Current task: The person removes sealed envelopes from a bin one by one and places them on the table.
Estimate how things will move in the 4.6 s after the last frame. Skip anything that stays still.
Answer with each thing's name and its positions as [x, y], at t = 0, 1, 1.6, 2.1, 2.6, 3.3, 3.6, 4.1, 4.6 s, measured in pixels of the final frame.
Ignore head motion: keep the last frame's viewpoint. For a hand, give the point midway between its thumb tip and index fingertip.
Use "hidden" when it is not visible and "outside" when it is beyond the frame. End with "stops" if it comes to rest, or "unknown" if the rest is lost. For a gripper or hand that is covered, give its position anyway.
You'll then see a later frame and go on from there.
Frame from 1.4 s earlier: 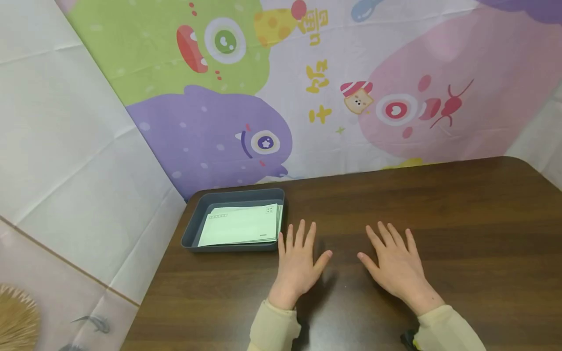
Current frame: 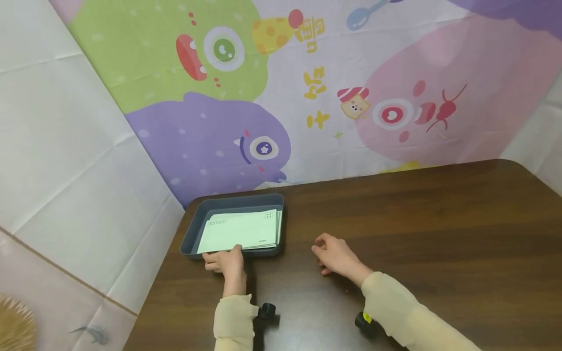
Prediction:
dark gray plastic tray: [234, 226] [250, 230] [258, 234] [269, 239] [277, 246] [283, 255] stops
pale green envelope: [239, 230] [255, 233] [263, 237] [274, 243] [282, 250] [287, 258] [287, 259] [288, 258] [297, 249]
left hand: [220, 248] [232, 254] [213, 254] [215, 254] [223, 261] [228, 269] [228, 267] [228, 268] [230, 273]
right hand: [309, 242] [291, 233] [302, 237] [314, 242] [326, 248] [328, 248] [321, 250] [324, 244] [330, 225]

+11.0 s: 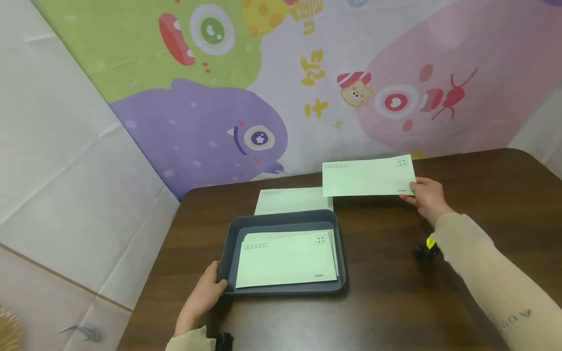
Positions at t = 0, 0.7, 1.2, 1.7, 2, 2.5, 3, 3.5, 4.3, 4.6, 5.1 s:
pale green envelope: [286, 258] [286, 258] [286, 258] [286, 258] [286, 258] [286, 258] [286, 258] [285, 259] [287, 253] [301, 245] [320, 221]
right hand: [402, 181] [407, 181] [409, 179] [390, 181] [348, 205] [319, 248] [315, 260] [317, 252] [322, 239] [332, 226] [356, 210]

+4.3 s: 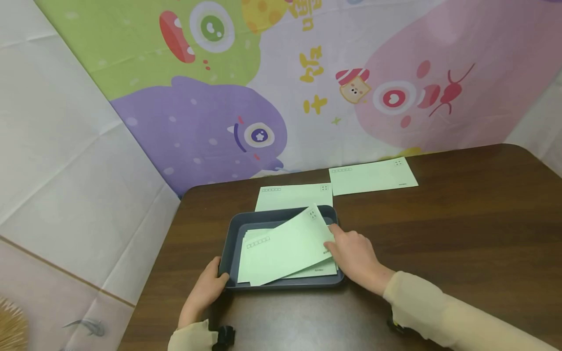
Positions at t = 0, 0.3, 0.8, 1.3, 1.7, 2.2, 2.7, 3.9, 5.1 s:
pale green envelope: [288, 249] [301, 241] [320, 217] [366, 197] [388, 194] [386, 206] stops
right hand: [322, 234] [332, 221] [355, 206] [401, 194] [420, 193] [416, 201] [414, 210] [417, 209] [344, 224]

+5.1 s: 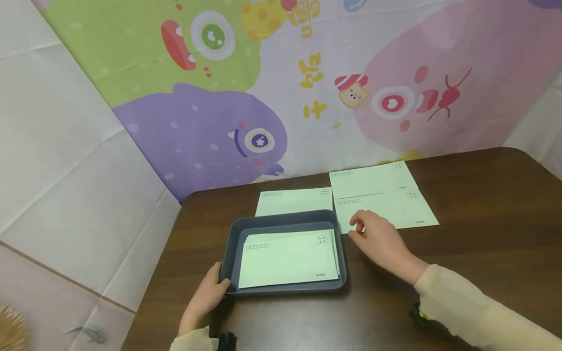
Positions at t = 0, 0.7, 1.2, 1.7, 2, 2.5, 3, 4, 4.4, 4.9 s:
pale green envelope: [288, 258] [288, 258] [288, 258] [288, 258] [287, 258] [285, 259] [288, 258] [308, 239] [341, 231] [383, 240]
right hand: [344, 227] [323, 255] [320, 263] [320, 261] [321, 257] [324, 252] [324, 250] [356, 232] [385, 227] [427, 232]

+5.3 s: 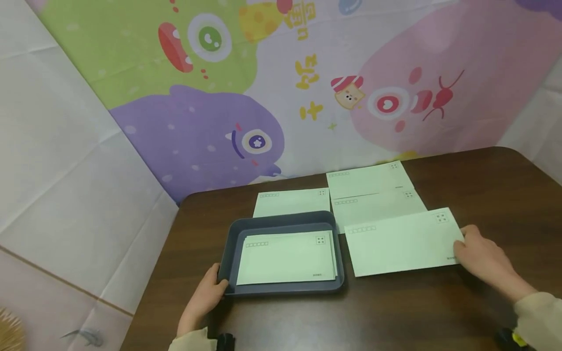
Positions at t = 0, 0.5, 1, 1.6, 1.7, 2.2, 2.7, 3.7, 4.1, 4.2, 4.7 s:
right hand: [448, 234] [437, 241] [432, 243] [432, 244] [432, 244] [405, 239] [339, 240] [312, 254] stops

